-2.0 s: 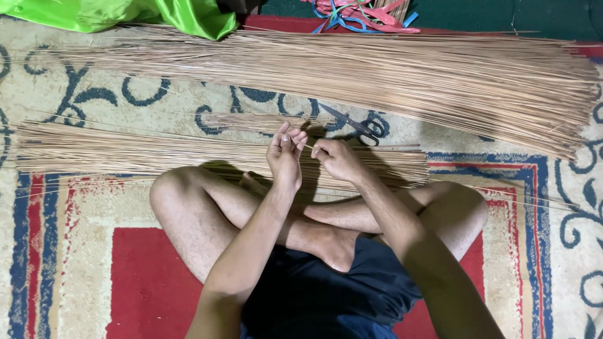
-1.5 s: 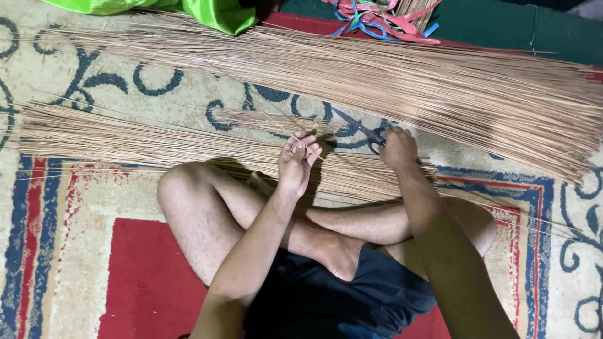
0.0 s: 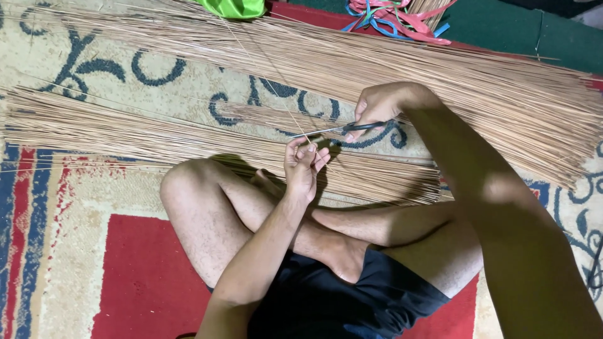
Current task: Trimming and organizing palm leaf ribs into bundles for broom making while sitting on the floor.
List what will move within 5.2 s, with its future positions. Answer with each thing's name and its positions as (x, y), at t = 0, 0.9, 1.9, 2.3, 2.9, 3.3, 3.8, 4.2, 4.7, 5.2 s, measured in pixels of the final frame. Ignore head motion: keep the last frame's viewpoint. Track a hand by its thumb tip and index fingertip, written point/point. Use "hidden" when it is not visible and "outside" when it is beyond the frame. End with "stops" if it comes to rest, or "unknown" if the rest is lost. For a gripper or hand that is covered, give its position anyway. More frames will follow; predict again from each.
black-handled scissors: (347, 128) (336, 126) (350, 104) (374, 128) (363, 124) stops
thin palm leaf rib: (363, 191) (360, 184) (373, 190) (387, 197) (420, 192) (435, 203) (391, 182) (358, 168) (281, 147) (277, 143)
left hand: (310, 146)/(303, 139) (311, 148)/(303, 141) (308, 149)/(308, 142) (306, 150)/(306, 144) (255, 117)/(254, 109) (249, 117)/(208, 125) (312, 168)/(323, 160) (289, 161)/(293, 153) (284, 163)/(289, 156) (289, 157)/(290, 153)
right hand: (356, 138)/(366, 134) (349, 135)/(366, 124) (369, 108)/(384, 105) (391, 144)/(393, 135) (387, 186)/(384, 189) (387, 188)/(380, 192) (374, 186)/(366, 181) (383, 182)/(378, 180) (374, 174)/(373, 171) (381, 174)/(380, 169)

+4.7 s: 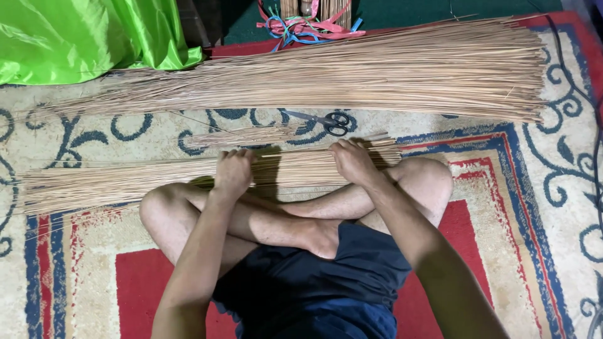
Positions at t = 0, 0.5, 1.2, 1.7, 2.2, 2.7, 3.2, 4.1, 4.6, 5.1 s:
short palm rib tip: (212, 126) (212, 126) (212, 126) (209, 124) (201, 121) hidden hidden hidden hidden hidden
long palm leaf rib: hidden hidden hidden hidden hidden hidden (291, 98) (288, 120) (297, 137) (276, 147)
left hand: (244, 165)/(249, 159) (249, 160)/(251, 158) (256, 164)/(251, 157) (229, 136)/(229, 130) (229, 129)/(231, 128) (249, 114)/(253, 113) (257, 98)/(258, 97) (268, 125)/(265, 119) (248, 144)/(252, 145) (289, 151)/(292, 150)
right hand: (335, 154)/(334, 152) (347, 154)/(345, 150) (350, 155)/(349, 149) (340, 155)/(338, 147) (331, 148)/(330, 139) (308, 117)/(309, 109) (301, 110)/(303, 103) (308, 124)/(308, 121) (342, 137)/(344, 136) (311, 147)/(313, 145)

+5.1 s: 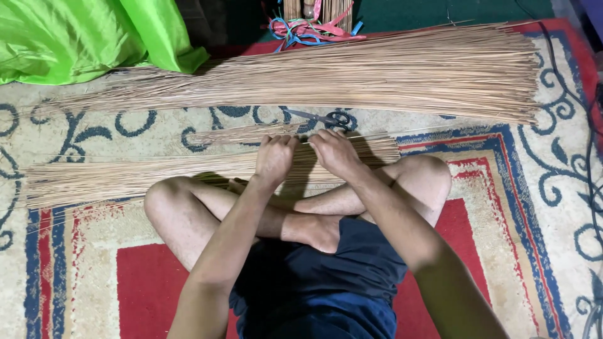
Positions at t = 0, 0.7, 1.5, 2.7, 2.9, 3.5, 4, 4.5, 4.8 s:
long palm leaf rib: (278, 143) (245, 150) (233, 146) (223, 145) (219, 135) (221, 127) (221, 131) (219, 128) (215, 124)
left hand: (291, 147)/(293, 146) (280, 149)/(282, 149) (256, 148)/(258, 144) (257, 142)/(261, 141) (253, 135)/(257, 133) (243, 127)/(244, 128) (243, 131)/(246, 132) (247, 130)/(253, 128) (261, 122)/(258, 123)
right hand: (313, 144)/(314, 142) (331, 146)/(331, 143) (380, 139)/(379, 136) (376, 135)/(373, 131) (386, 134)/(378, 132) (392, 132)/(389, 125) (388, 123)/(411, 114) (402, 124)/(415, 118) (406, 130)/(419, 122)

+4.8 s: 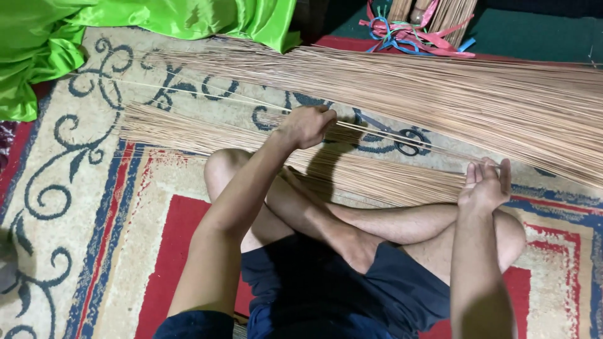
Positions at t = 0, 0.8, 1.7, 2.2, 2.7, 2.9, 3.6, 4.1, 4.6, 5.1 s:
long palm leaf rib: (287, 111) (287, 123) (330, 141) (359, 142) (392, 148) (422, 158) (478, 179) (462, 183) (454, 182) (414, 178)
left hand: (332, 119)/(328, 120) (320, 129)/(318, 132) (350, 152)/(355, 153) (337, 142)/(342, 142) (323, 137)/(327, 135) (335, 142)/(336, 143) (328, 147)/(329, 152) (339, 152)/(342, 142) (320, 139)/(327, 130) (325, 139)/(332, 132)
right hand: (490, 165)/(509, 159) (485, 160)/(501, 161) (383, 160)/(380, 159) (406, 162)/(403, 160) (428, 161)/(423, 159) (414, 161)/(409, 159) (437, 171)/(435, 173) (356, 157)/(355, 157) (356, 154)/(357, 153) (395, 133)/(396, 130)

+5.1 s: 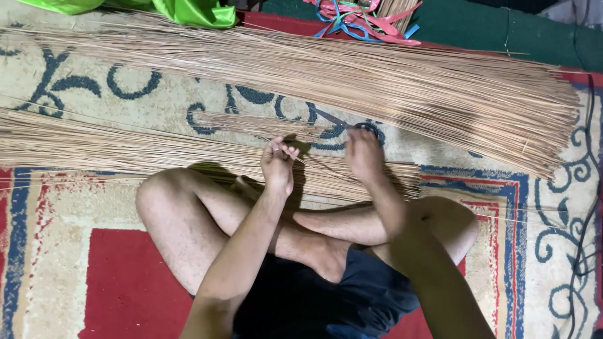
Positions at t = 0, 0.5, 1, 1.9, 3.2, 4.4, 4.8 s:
black-handled scissors: (342, 125) (353, 129) (330, 123) (322, 126) stops
long palm leaf rib: (367, 188) (356, 189) (340, 183) (332, 180) stops
left hand: (273, 144)/(281, 136) (287, 148)/(281, 138) (287, 147)/(279, 138) (297, 150)/(289, 138) stops
right hand: (349, 140)/(348, 135) (366, 146)/(370, 138) (345, 139)/(344, 131) (331, 139)/(345, 132) stops

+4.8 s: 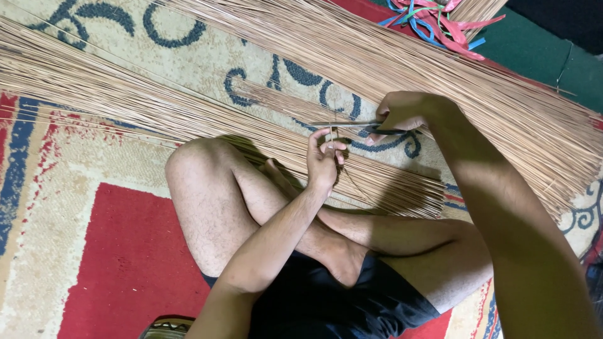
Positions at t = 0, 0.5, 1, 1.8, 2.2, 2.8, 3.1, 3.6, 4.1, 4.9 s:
black-handled scissors: (362, 124) (359, 124) (348, 108) (382, 135) stops
long palm leaf rib: (357, 186) (356, 186) (366, 192) (418, 198) (421, 196) (415, 189) (398, 177) (358, 161) (294, 137) (283, 132)
left hand: (329, 144)/(327, 129) (325, 144)/(323, 130) (314, 144)/(309, 131) (303, 128)/(306, 120) (276, 96)/(255, 89) (306, 145)/(310, 141) (291, 136)/(294, 128) (296, 146)/(302, 143) (315, 154)/(319, 150) (301, 150)/(305, 149)
right hand: (371, 143)/(388, 136) (374, 136)/(390, 130) (364, 129)/(374, 122) (370, 166)/(362, 166) (391, 186)/(383, 188) (394, 187)/(389, 182) (403, 186)/(398, 184) (380, 177)/(378, 173) (370, 173)/(369, 170) (360, 171)/(362, 169)

